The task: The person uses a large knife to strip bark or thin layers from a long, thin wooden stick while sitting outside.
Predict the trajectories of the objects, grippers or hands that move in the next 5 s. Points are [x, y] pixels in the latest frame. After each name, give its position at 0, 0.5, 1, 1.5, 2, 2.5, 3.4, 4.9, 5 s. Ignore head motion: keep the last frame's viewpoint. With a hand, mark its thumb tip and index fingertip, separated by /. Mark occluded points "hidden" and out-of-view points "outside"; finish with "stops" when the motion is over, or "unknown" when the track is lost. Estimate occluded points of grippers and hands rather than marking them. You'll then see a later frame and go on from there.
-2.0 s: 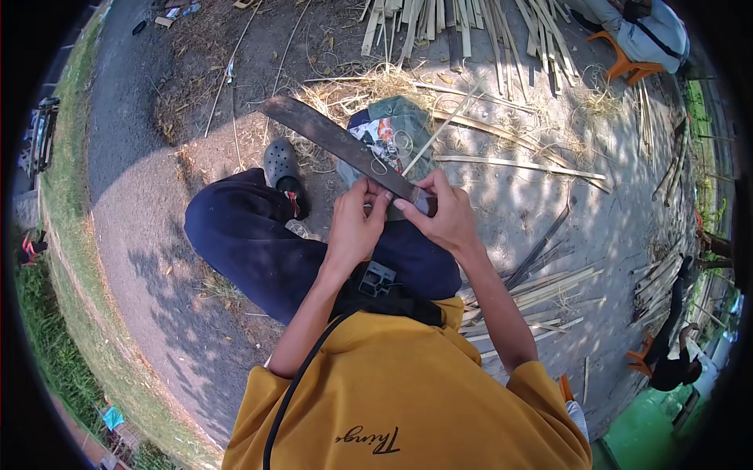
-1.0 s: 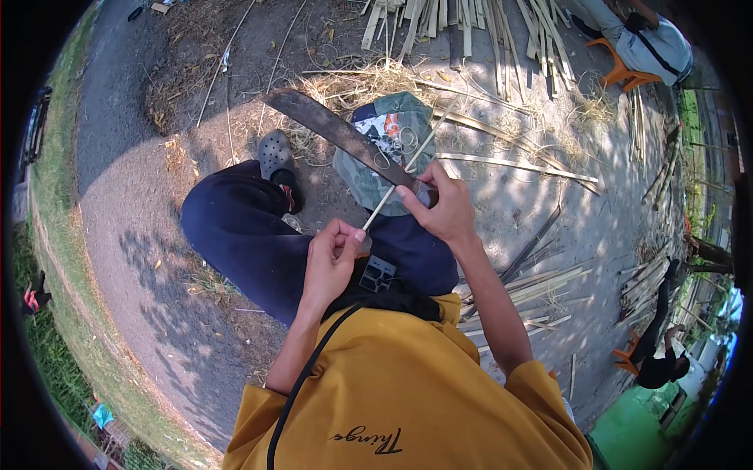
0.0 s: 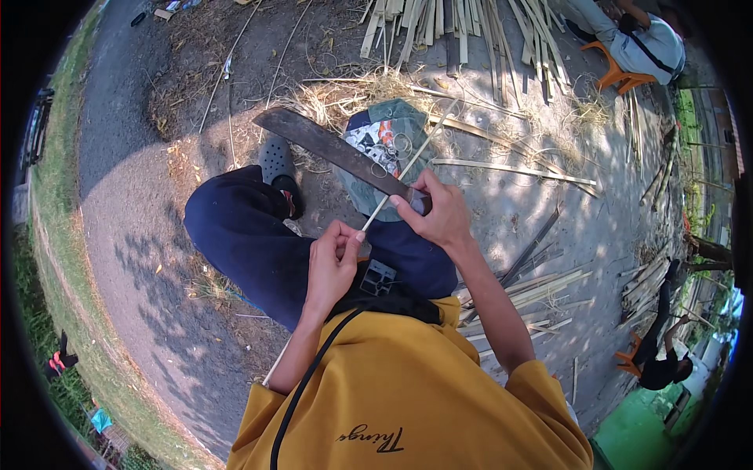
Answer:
large machete knife: [349, 159] [358, 146] [359, 145] [368, 141] [357, 144] [387, 131] [490, 158] [354, 162] [353, 162]
thin bamboo stick: [365, 229] [354, 252] [344, 260] [323, 285] [319, 298] [293, 305] [365, 214] [376, 204] [375, 204]
left hand: [355, 232]/[352, 239] [342, 260]/[337, 270] [324, 276]/[320, 287] [309, 294]/[305, 303] [303, 313]/[298, 323] [268, 326]/[263, 335] [380, 199]/[371, 200] [383, 193]/[378, 193] [383, 195]/[377, 196]
right hand: [393, 197]/[418, 188] [402, 191]/[425, 186] [401, 189]/[427, 184] [407, 187]/[431, 184] [402, 190]/[427, 186] [424, 186]/[437, 186] [480, 209]/[491, 200] [396, 201]/[419, 190] [395, 201]/[418, 191]

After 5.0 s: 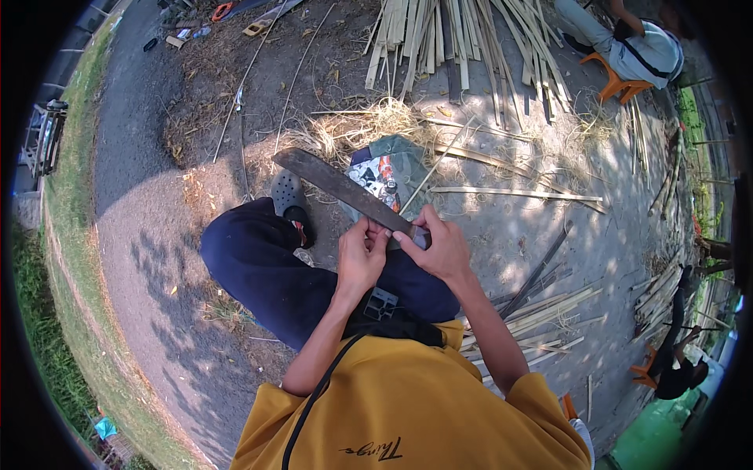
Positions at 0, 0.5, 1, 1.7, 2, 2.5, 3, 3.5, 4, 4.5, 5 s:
large machete knife: [356, 197] [357, 191] [368, 183] [360, 183] [355, 189] [353, 192] [360, 178] [357, 177] [353, 186] [355, 180] [369, 171]
thin bamboo stick: [379, 236] [372, 257] [334, 320] [373, 243] [383, 234] [381, 235] [363, 272] [332, 317] [342, 302] [329, 326] [308, 339]
left hand: [386, 227]/[380, 228] [369, 259]/[364, 266] [325, 325]/[320, 333] [384, 227]/[379, 233] [390, 218]/[387, 222] [385, 226]/[379, 228] [359, 275]/[353, 282] [322, 326]/[316, 335] [335, 304]/[328, 313] [320, 333]/[314, 342] [287, 360]/[280, 367]
right hand: [397, 234]/[419, 222] [399, 232]/[422, 223] [405, 225]/[428, 219] [403, 226]/[427, 217] [401, 229]/[425, 217] [396, 230]/[421, 220] [402, 223]/[427, 217] [399, 224]/[424, 218] [402, 228]/[426, 221] [400, 223]/[425, 217] [406, 216]/[423, 207]

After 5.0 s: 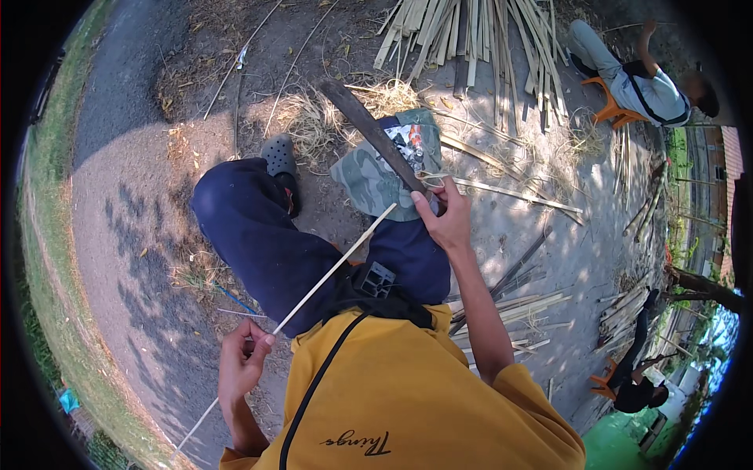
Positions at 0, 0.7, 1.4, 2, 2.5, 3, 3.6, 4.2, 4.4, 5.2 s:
large machete knife: [381, 143] [480, 162] [525, 170] [522, 178] [538, 172] [569, 179] [427, 158] [373, 158] [374, 156] [365, 165]
thin bamboo stick: [294, 311] [302, 259] [332, 256] [334, 250] [321, 259] [294, 252] [372, 223] [375, 228] [374, 226] [388, 214]
left hand: [269, 333]/[262, 342] [302, 256]/[306, 248] [341, 255]/[349, 243] [331, 249]/[336, 241] [340, 251]/[345, 245] [291, 250]/[296, 245] [394, 200]/[396, 212] [395, 217]/[389, 207] [378, 230]/[370, 216] [398, 204]/[392, 204]
right hand: [412, 193]/[428, 187] [484, 190]/[498, 183] [488, 200]/[511, 182] [485, 202]/[503, 184] [494, 202]/[517, 181] [537, 194]/[542, 192] [454, 219]/[471, 195] [410, 207]/[429, 194] stops

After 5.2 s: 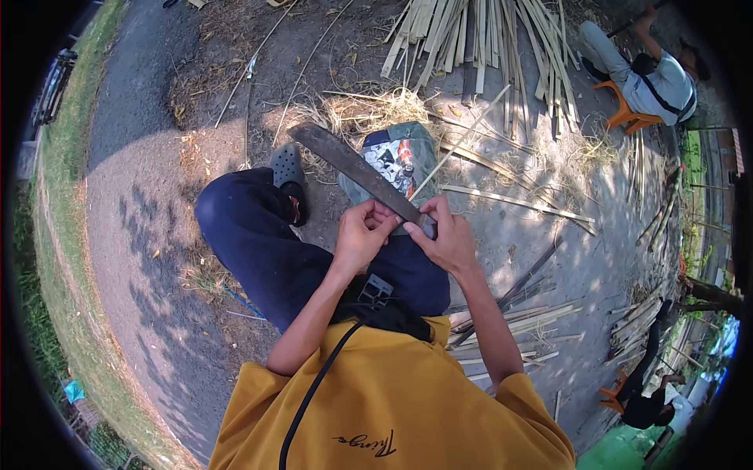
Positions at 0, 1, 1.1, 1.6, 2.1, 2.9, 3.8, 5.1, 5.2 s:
large machete knife: [365, 177] [359, 197] [362, 197] [367, 172] [361, 164] [408, 127] [361, 158] stops
thin bamboo stick: [388, 226] [383, 228] [385, 227] [392, 215] [389, 205] [375, 145] [395, 195] stops
left hand: [397, 215]/[392, 215] [387, 225]/[382, 225] [389, 224]/[384, 224] [396, 212]/[391, 213] [396, 199]/[393, 197] [392, 150]/[382, 143] [389, 192]/[386, 189] [393, 190]/[394, 195] [394, 191]/[395, 198]
right hand: [407, 222]/[430, 205] [398, 231]/[429, 214] [400, 237]/[428, 218] [407, 231]/[428, 215] [400, 208]/[422, 195] [437, 204]/[449, 191] [404, 213]/[421, 197] [404, 200]/[423, 195] [405, 199]/[424, 195]

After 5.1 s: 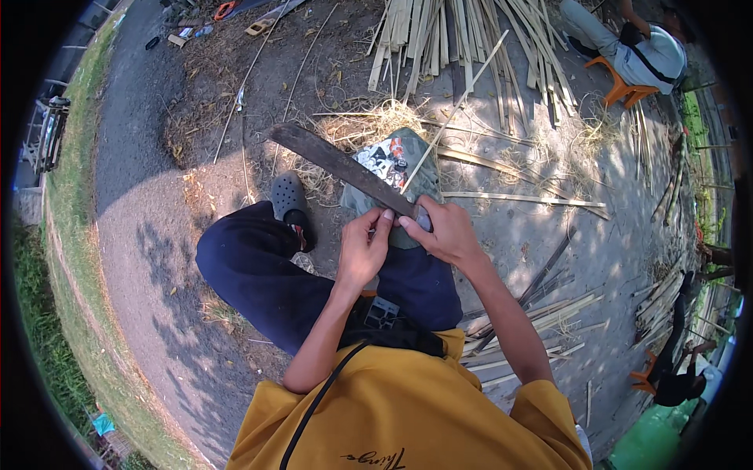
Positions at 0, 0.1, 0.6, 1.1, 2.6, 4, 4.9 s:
large machete knife: [356, 176] [356, 177] [353, 179] [355, 172] [357, 185] [362, 172] [370, 160]
thin bamboo stick: [388, 214] [388, 215] [383, 222] [368, 249] [392, 217] [322, 307] [303, 311]
left hand: [388, 210]/[390, 215] [389, 211]/[391, 217] [376, 227]/[379, 236] [347, 281]/[348, 288] [392, 208]/[398, 226] [279, 360]/[281, 375] [260, 361]/[261, 365]
right hand: [400, 220]/[420, 210] [401, 218]/[422, 210] [400, 217]/[421, 208] [400, 215]/[423, 206] [404, 219]/[424, 208] [402, 212]/[419, 203] [409, 207]/[427, 207]

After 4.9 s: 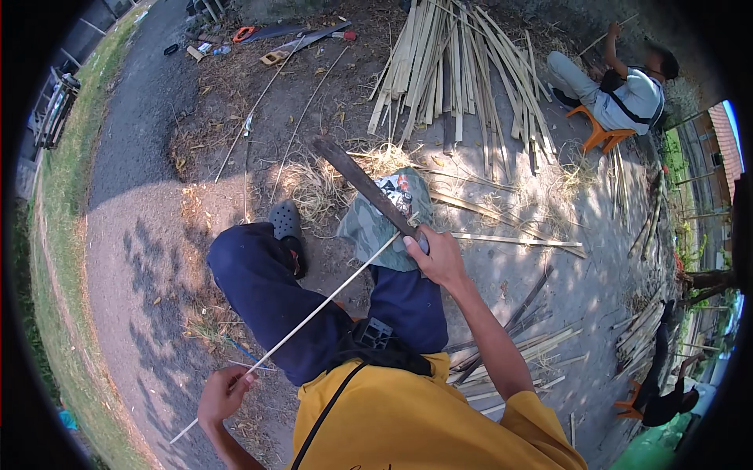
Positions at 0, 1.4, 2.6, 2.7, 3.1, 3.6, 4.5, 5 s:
large machete knife: [372, 193] [368, 208] [360, 207] [356, 206] [354, 206] [343, 219] [355, 204] [355, 201]
thin bamboo stick: [296, 329] [302, 324] [359, 285] [358, 285] [336, 318] [353, 288] [339, 311] [337, 318]
left hand: [250, 373]/[249, 378] [317, 305]/[316, 307] [384, 244]/[380, 252] [382, 246]/[378, 254] [352, 287]/[349, 295] [367, 261]/[363, 268] [355, 284]/[351, 290] [350, 291]/[347, 294]
right hand: [404, 236]/[419, 239] [411, 256]/[420, 246] [396, 246]/[412, 236] [395, 245]/[412, 235] [392, 245]/[409, 239] [390, 254]/[406, 243] [390, 248]/[408, 242] [392, 245]/[408, 242]

